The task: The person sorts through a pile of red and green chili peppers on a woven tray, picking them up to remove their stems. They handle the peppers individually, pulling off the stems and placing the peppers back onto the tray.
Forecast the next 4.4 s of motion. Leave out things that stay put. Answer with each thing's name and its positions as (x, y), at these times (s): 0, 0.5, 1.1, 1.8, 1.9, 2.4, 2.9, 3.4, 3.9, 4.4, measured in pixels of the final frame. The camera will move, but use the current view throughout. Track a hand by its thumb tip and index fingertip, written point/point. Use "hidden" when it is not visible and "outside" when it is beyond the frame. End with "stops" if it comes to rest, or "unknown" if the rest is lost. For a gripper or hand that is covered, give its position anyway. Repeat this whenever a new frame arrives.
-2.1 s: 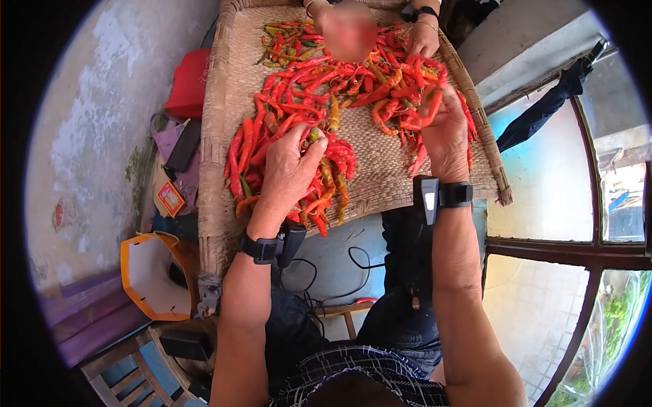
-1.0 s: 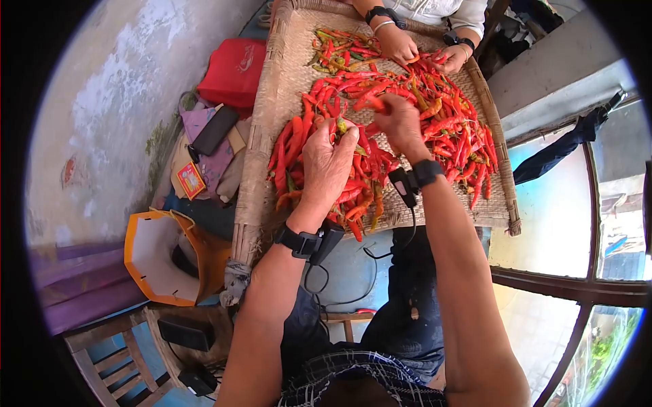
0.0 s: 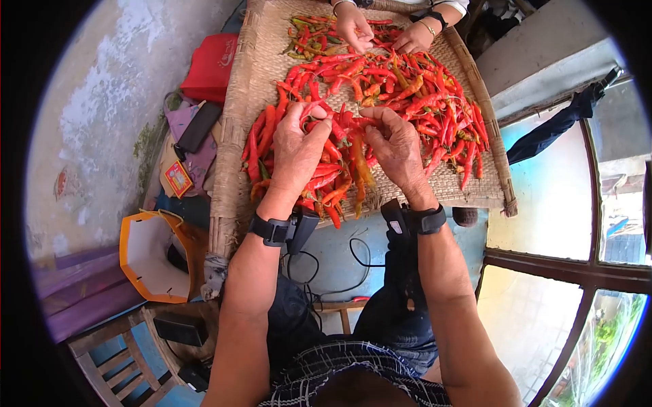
red chili pepper: (312, 109) (292, 105) (288, 103) (285, 102) (286, 102) (290, 102) (291, 101) (293, 102) (295, 104) hidden
bunch of long red chili peppers: hidden hidden hidden hidden hidden hidden hidden (339, 124) (378, 94) (350, 111)
left hand: (328, 121)/(320, 118) (313, 110)/(310, 111) (309, 107)/(306, 107) (306, 106)/(302, 107) (307, 106)/(304, 106) (311, 107)/(308, 107) (310, 107)/(308, 108) (314, 109)/(310, 108) (315, 113)/(306, 103) (346, 120)/(335, 100)
right hand: (369, 128)/(363, 117) (373, 130)/(373, 128) (365, 120)/(362, 97) (453, 99)/(444, 99) (409, 107)/(401, 111) (382, 139)/(381, 128) (469, 106)/(463, 105) (338, 134)/(344, 125) (387, 110)/(392, 106) (348, 130)/(352, 125)

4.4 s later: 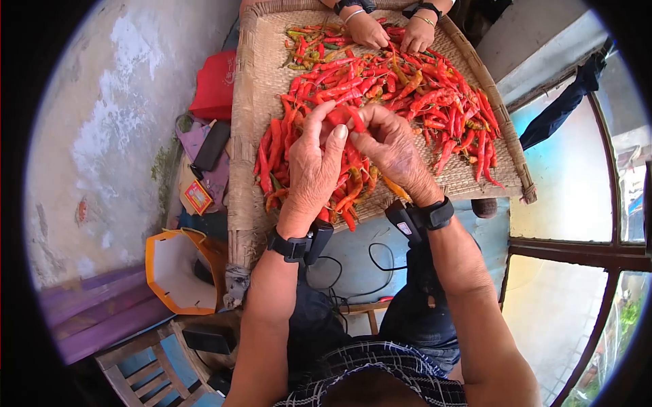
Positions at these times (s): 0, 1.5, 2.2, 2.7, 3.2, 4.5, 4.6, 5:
yellow chili pepper: (395, 188) (395, 188) (395, 188) (395, 188) (381, 165) (462, 83) stops
orange-red chili pepper: hidden hidden hidden hidden hidden (304, 122) (311, 134) (327, 114)
left hand: (346, 126)/(333, 108) (335, 132)/(331, 104) (330, 120)/(327, 104) (342, 126)/(340, 113) (368, 199)/(366, 182) (312, 120)/(292, 109) (309, 118)/(292, 110) (316, 120)/(310, 109)
right hand: (350, 136)/(353, 130) (422, 91)/(401, 100) (421, 98)/(411, 96) (443, 91)/(424, 94) (382, 172)/(392, 163) (315, 144)/(314, 119) (313, 152)/(311, 126) (344, 131)/(346, 110)

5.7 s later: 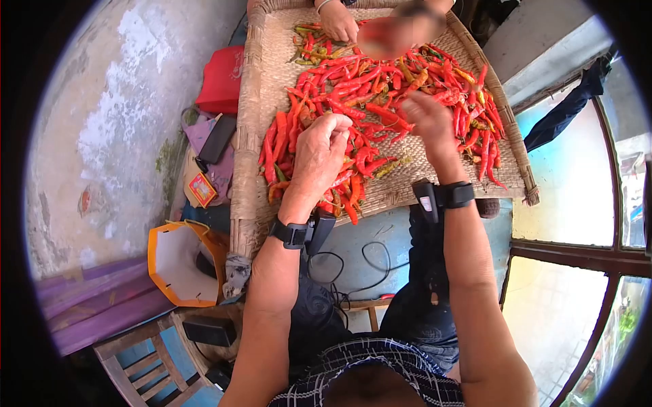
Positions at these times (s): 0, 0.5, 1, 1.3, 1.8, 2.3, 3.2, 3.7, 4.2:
thick red chili pepper: (387, 116) (354, 112) hidden hidden hidden hidden hidden hidden hidden
left hand: (344, 132)/(347, 122) (348, 131)/(345, 116) (352, 133)/(350, 123) (353, 134)/(351, 123) (354, 143)/(358, 129) (353, 144)/(353, 139) (347, 129)/(340, 116) (344, 123)/(339, 120) (346, 121)/(343, 118)
right hand: (403, 103)/(408, 96) (369, 137)/(372, 128) (396, 122)/(403, 110) (382, 142)/(384, 123) (381, 133)/(375, 120) (416, 91)/(409, 90) (345, 143)/(346, 136) (399, 108)/(390, 112) (383, 130)/(387, 122)

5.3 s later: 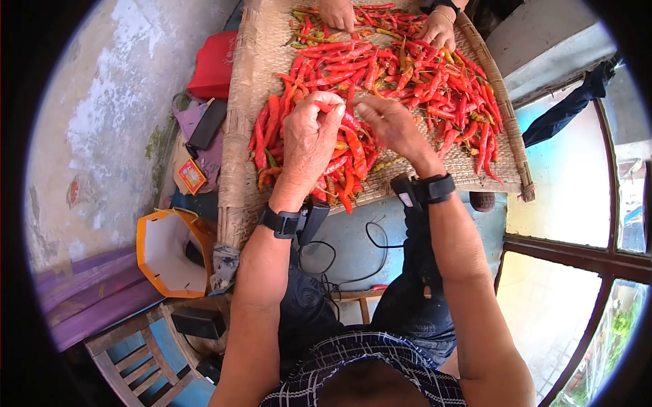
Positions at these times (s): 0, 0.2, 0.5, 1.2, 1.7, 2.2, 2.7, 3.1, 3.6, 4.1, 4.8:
tapered red chili pepper: hidden hidden hidden hidden (380, 106) (403, 102) hidden hidden hidden hidden hidden
thin red chili pepper: hidden hidden hidden hidden hidden (380, 149) (381, 148) (403, 118) hidden hidden hidden
right hand: (358, 108)/(353, 109) (342, 115)/(344, 116) (386, 84)/(383, 76) (386, 110)/(386, 107) (370, 124)/(379, 122) (405, 97)/(405, 101) (394, 134)/(389, 126) (424, 105)/(425, 104) (436, 93)/(430, 97) (410, 124)/(412, 121) (368, 116)/(375, 110)

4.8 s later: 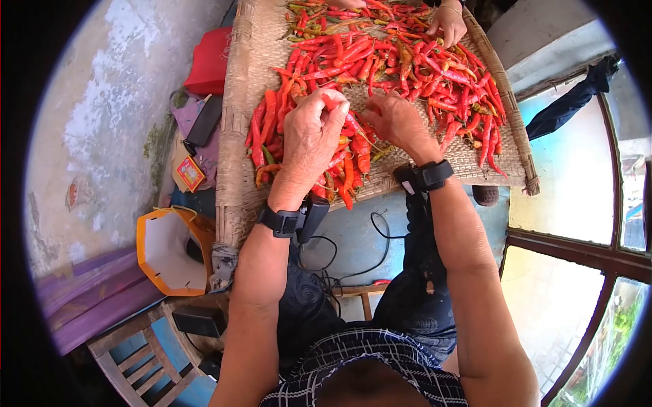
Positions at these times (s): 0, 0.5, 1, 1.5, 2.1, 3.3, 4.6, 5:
glossy red chili pepper: (341, 111) (339, 110) (343, 111) (339, 109) (320, 98) (332, 104) hidden hidden
thin curved red chili pepper: (372, 100) (398, 69) hidden hidden hidden hidden hidden hidden
long orange-red chili pepper: hidden hidden hidden hidden (373, 117) (470, 64) hidden hidden
left hand: (347, 103)/(342, 103) (345, 107)/(338, 106) (348, 108)/(343, 106) (342, 101)/(337, 99) (320, 87)/(317, 85) (335, 94)/(332, 92) (345, 105)/(344, 95) (341, 102)/(339, 94)
right hand: (368, 109)/(374, 102) (406, 84)/(407, 82) (376, 125)/(376, 118) (396, 118)/(397, 116) (403, 96)/(404, 96) (472, 69)/(458, 68) (391, 96)/(378, 107) (420, 82)/(415, 80)

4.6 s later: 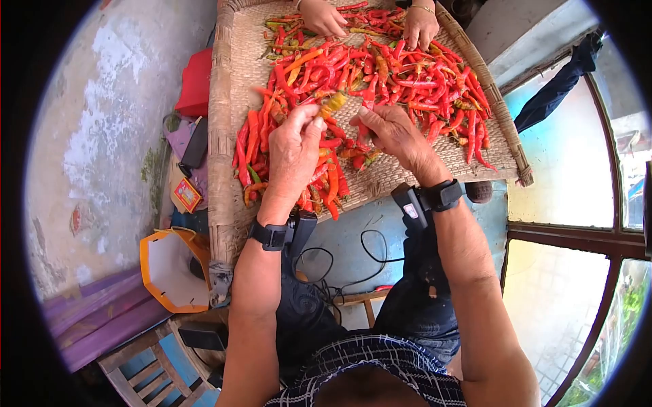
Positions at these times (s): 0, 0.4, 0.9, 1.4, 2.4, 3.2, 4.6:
mottled red and green chili pepper: hidden hidden hidden (357, 159) (325, 123) (315, 112) (318, 116)
left hand: (320, 119)/(320, 109) (316, 116)/(315, 109) (321, 118)/(319, 110) (323, 121)/(321, 112) (349, 124)/(339, 101) (328, 117)/(321, 98) (338, 121)/(336, 104)
right hand: (364, 104)/(355, 116) (394, 87)/(390, 85) (353, 162)/(354, 143) (358, 168)/(358, 154) (332, 110)/(334, 123) (345, 100)/(347, 112) (350, 95)/(360, 103)

